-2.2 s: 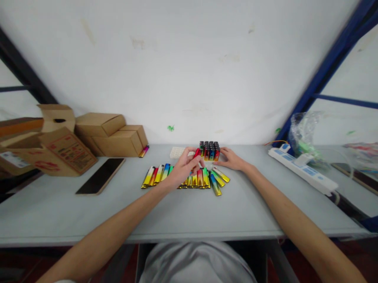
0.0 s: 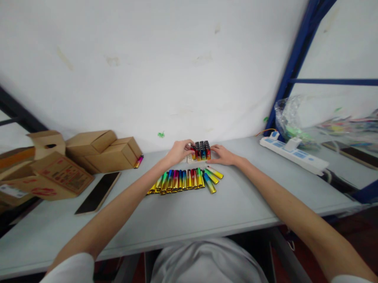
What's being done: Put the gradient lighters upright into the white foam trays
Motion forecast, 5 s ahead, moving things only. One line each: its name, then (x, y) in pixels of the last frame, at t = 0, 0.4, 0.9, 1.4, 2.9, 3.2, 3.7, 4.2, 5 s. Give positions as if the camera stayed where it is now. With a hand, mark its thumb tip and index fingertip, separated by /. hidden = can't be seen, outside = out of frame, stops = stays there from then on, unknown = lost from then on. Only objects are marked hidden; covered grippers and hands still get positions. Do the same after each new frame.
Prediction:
silver-gold gradient lighter: (216, 172) (216, 172) (216, 172) (218, 173) (180, 156) (178, 161) (179, 161) (186, 158) (194, 153)
left hand: (195, 153)/(195, 148) (194, 154)/(192, 148) (195, 155)/(193, 145) (223, 178)/(215, 167) (186, 155)/(183, 156) (183, 157)/(179, 168) (185, 157)/(180, 168) unknown

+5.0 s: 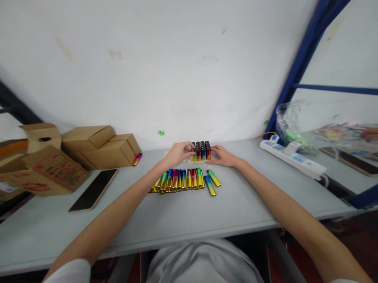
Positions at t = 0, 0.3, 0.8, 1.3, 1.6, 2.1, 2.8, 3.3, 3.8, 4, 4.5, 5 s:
green-gold gradient lighter: (214, 178) (214, 178) (214, 178) (210, 165) (202, 170) (197, 158) (194, 164) (193, 165) (185, 146) (187, 143) (188, 146) (189, 149)
left hand: (195, 154)/(195, 151) (195, 156)/(194, 149) (224, 191)/(219, 174) (214, 176)/(218, 160) (209, 167)/(207, 159) (202, 158)/(201, 159) (202, 159)/(195, 172) (201, 161)/(195, 173) (190, 143)/(187, 144) (190, 142)/(186, 140) (190, 146)/(188, 143) (192, 149)/(189, 147)

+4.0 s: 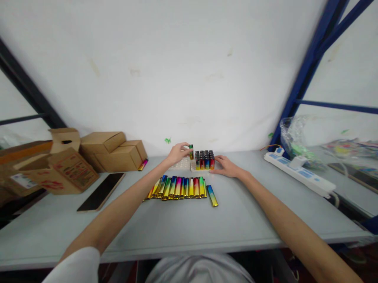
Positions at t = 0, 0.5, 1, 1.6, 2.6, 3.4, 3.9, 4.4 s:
blue-gold gradient lighter: (212, 196) (212, 196) (212, 196) (212, 196) (198, 175) (186, 175) (182, 174) (178, 161)
left hand: (194, 150)/(191, 148) (195, 154)/(193, 152) (196, 158)/(193, 155) (205, 173)/(205, 164) (203, 177)/(201, 161) (188, 166)/(186, 180) (185, 165)/(184, 178) (186, 159)/(185, 156)

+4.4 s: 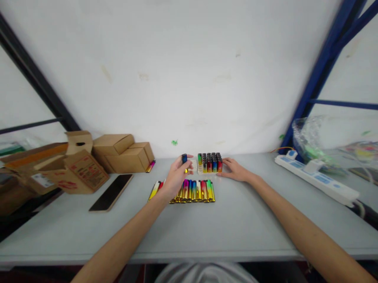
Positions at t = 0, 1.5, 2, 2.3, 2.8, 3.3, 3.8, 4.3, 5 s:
blue-gold gradient lighter: (185, 163) (198, 160) stops
green-gold gradient lighter: (211, 190) (211, 190) (211, 190) (211, 190) (211, 190) (200, 168) (195, 168) (190, 167) (187, 172)
left hand: (193, 161)/(192, 157) (201, 161)/(201, 157) (200, 162)/(202, 154) (204, 167)/(205, 161) (215, 200)/(216, 183) (203, 169)/(204, 162) (199, 171)/(195, 158) (196, 166)/(197, 171) (190, 163)/(190, 176)

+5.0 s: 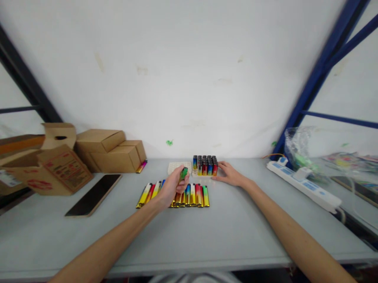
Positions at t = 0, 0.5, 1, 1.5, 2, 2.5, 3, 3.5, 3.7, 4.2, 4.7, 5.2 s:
green-gold gradient lighter: (183, 175) (186, 169) (195, 163) (195, 163) (197, 162) (197, 162) hidden hidden hidden hidden hidden hidden
green-gold gradient lighter: (206, 196) (206, 196) (206, 196) (206, 196) (206, 196) (207, 196) (195, 167) (190, 173) (187, 170) (183, 175) (185, 166) (194, 164)
left hand: (187, 165)/(186, 179) (188, 163)/(193, 166) (198, 160)/(195, 157) (199, 164)/(196, 161) (197, 166)/(193, 157) (210, 209)/(212, 188) (203, 178)/(203, 163) (197, 171)/(194, 162) (195, 168)/(194, 165) (190, 173)/(183, 182) (190, 164)/(188, 170) (196, 165)/(196, 161)
right hand: (213, 178)/(212, 165) (213, 178)/(212, 165) (213, 177)/(212, 165) (213, 177)/(212, 165) (222, 167)/(218, 162) (229, 164)/(224, 158) (227, 166)/(224, 163) (227, 167)/(221, 164) (227, 167)/(221, 164) (227, 164)/(223, 160) (224, 161)/(220, 158) (212, 177)/(213, 163)

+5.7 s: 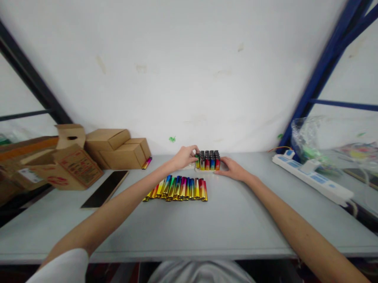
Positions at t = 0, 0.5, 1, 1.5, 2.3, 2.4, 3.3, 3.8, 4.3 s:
red-gold gradient lighter: (204, 190) (204, 190) (205, 190) (194, 167) (189, 168) (188, 170) (191, 161) (199, 161) (199, 163)
left hand: (196, 160)/(198, 156) (198, 165)/(202, 155) (207, 204)/(210, 182) (200, 176)/(204, 168) (198, 167)/(192, 175) (197, 167)/(191, 178) (196, 159)/(194, 163) (203, 163)/(199, 158) (196, 164)/(191, 158)

